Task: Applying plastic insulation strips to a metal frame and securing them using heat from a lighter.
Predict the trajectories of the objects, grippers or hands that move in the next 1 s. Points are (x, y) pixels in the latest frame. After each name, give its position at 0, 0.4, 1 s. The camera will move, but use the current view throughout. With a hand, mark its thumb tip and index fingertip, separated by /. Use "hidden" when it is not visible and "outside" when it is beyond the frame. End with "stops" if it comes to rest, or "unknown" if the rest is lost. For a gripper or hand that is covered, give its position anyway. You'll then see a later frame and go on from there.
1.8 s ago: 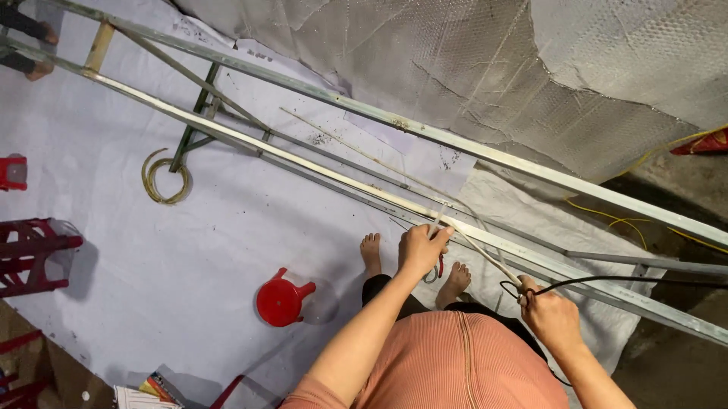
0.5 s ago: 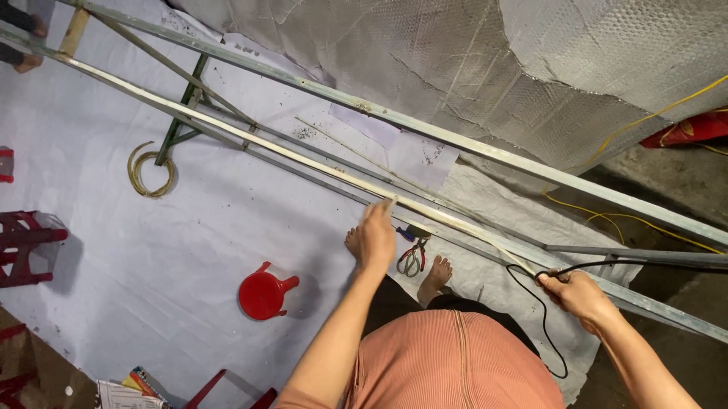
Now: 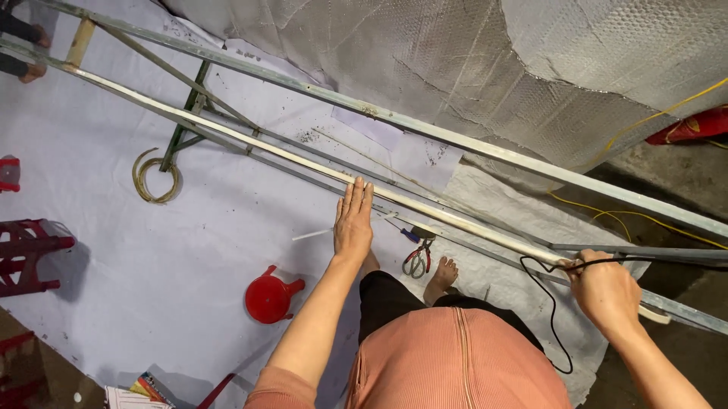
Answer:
left hand: (361, 218)/(370, 185) (369, 217)/(389, 186) (421, 228)/(424, 196)
right hand: (568, 265)/(579, 275) (557, 254)/(573, 272) (551, 253)/(567, 270)

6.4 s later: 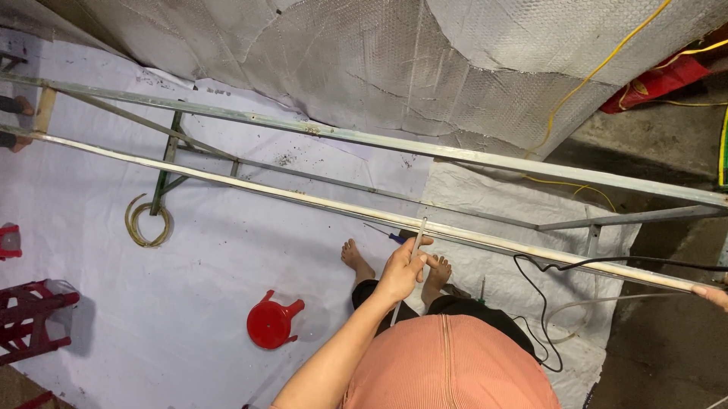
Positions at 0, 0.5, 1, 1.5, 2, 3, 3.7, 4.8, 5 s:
long white plastic strip: (389, 217) (388, 218) (375, 212) (360, 206) (363, 213) (366, 231) stops
translucent glue stick: (409, 261) (408, 261) (401, 254) (299, 213) (300, 220) (302, 236) (303, 248) stops
yellow lighter: hidden hidden hidden (475, 302) (368, 269) (371, 263) stops
left hand: (421, 259)/(431, 244) (422, 253)/(425, 241) (400, 259)/(405, 239) (308, 219)/(306, 202) (347, 209)/(355, 200) (318, 238)/(333, 226) (325, 247)/(331, 246) (335, 249)/(339, 244) (337, 250)/(341, 245)

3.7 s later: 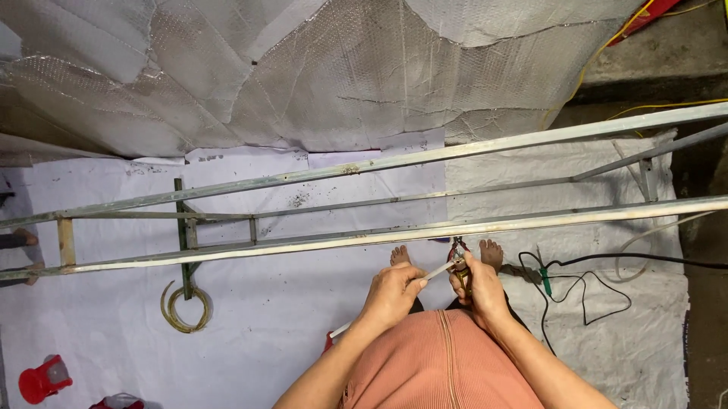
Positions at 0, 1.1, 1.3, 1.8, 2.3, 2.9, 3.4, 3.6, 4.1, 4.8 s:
long white plastic strip: (409, 235) (409, 235) (409, 235) (409, 235) (409, 235) (409, 235) (409, 235) (409, 235) (431, 226) (431, 214)
translucent glue stick: (398, 292) (397, 290) (399, 289) (402, 287) (407, 286) (418, 284) (450, 285) (462, 283) (475, 274) (480, 248)
yellow lighter: (464, 276) (470, 278) (472, 279) (478, 279) (483, 277) (493, 272) (524, 265) (533, 262) (564, 222) (560, 202)
left hand: (421, 283)/(425, 279) (430, 280)/(431, 273) (432, 280)/(432, 273) (438, 279)/(438, 271) (442, 276)/(443, 270) (452, 268)/(457, 269) (481, 263)/(485, 265) (491, 261)/(496, 262) (506, 252)/(507, 245) (525, 223)/(526, 219)
right hand: (467, 251)/(457, 274) (471, 255)/(462, 275) (473, 254)/(464, 274) (481, 253)/(474, 278) (485, 253)/(480, 277) (497, 249)/(482, 268) (521, 237)/(512, 271) (531, 234)/(523, 269) (557, 220)/(557, 205) (558, 203)/(554, 198)

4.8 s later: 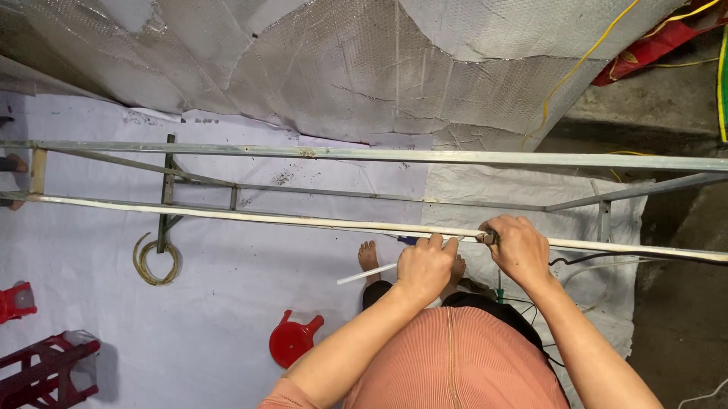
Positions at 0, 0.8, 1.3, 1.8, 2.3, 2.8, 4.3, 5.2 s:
long white plastic strip: (398, 227) (399, 229) (400, 227) (398, 226) (396, 225) (399, 227) (394, 227) (375, 233)
translucent glue stick: (400, 265) (403, 268) (403, 273) (389, 283) (421, 252) (431, 233) (320, 235) (322, 241)
yellow lighter: (489, 237) (493, 239) (489, 229) (487, 225) (487, 224) (491, 226) (485, 226) (370, 226)
left hand: (445, 250)/(448, 246) (446, 249)/(444, 256) (442, 248)/(443, 254) (430, 253)/(433, 252) (446, 234)/(435, 234) (454, 235)/(441, 230) (337, 227)/(335, 239) (338, 241)/(335, 249)
right hand: (487, 238)/(485, 233) (492, 244)/(490, 234) (472, 235)/(491, 235) (466, 235)/(489, 233) (466, 237)/(489, 232) (475, 240)/(492, 235) (467, 240)/(482, 232) (358, 235)/(376, 231)

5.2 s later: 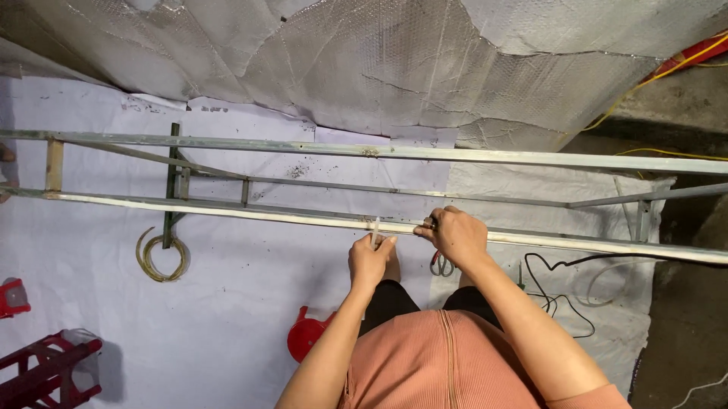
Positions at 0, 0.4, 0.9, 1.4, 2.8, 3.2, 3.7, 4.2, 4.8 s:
yellow lighter: (431, 223) (447, 240) (414, 269) (409, 262) (400, 263) (397, 258) (395, 256) (406, 271) (427, 233)
left hand: (392, 238)/(388, 247) (393, 239)/(396, 228) stops
right hand: (419, 233)/(435, 228) (427, 245)/(439, 235) (426, 241)/(407, 257) (417, 244)/(404, 253) (408, 246)/(394, 253) (408, 246)/(394, 252) (408, 246)/(394, 252) (420, 248)/(404, 260) (422, 240)/(433, 232)

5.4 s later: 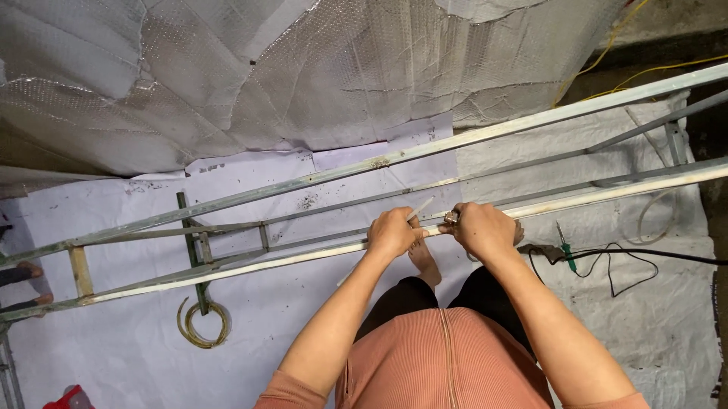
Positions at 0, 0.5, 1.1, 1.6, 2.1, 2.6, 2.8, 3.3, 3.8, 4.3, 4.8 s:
long white plastic strip: (430, 231) (430, 227) (438, 219) (442, 221) (436, 227) (426, 232) stops
translucent glue stick: (387, 241) (392, 237) (393, 231) (400, 225) (380, 236) hidden hidden hidden hidden hidden hidden
yellow lighter: (452, 218) (450, 216) (541, 193) (544, 197) (539, 210) (443, 263) (431, 274) (422, 264) stops
left hand: (424, 238)/(415, 236) (428, 230)/(419, 228) (430, 225)/(417, 224) (427, 232)/(423, 226) (415, 237)/(411, 229) (404, 242)/(405, 231) stops
right hand: (447, 230)/(455, 222) (449, 228)/(459, 220) (514, 207)/(546, 200) (521, 209)/(544, 199) (511, 216)/(531, 196) (432, 256)/(430, 255) (434, 243)/(422, 259) (425, 243)/(414, 255) stops

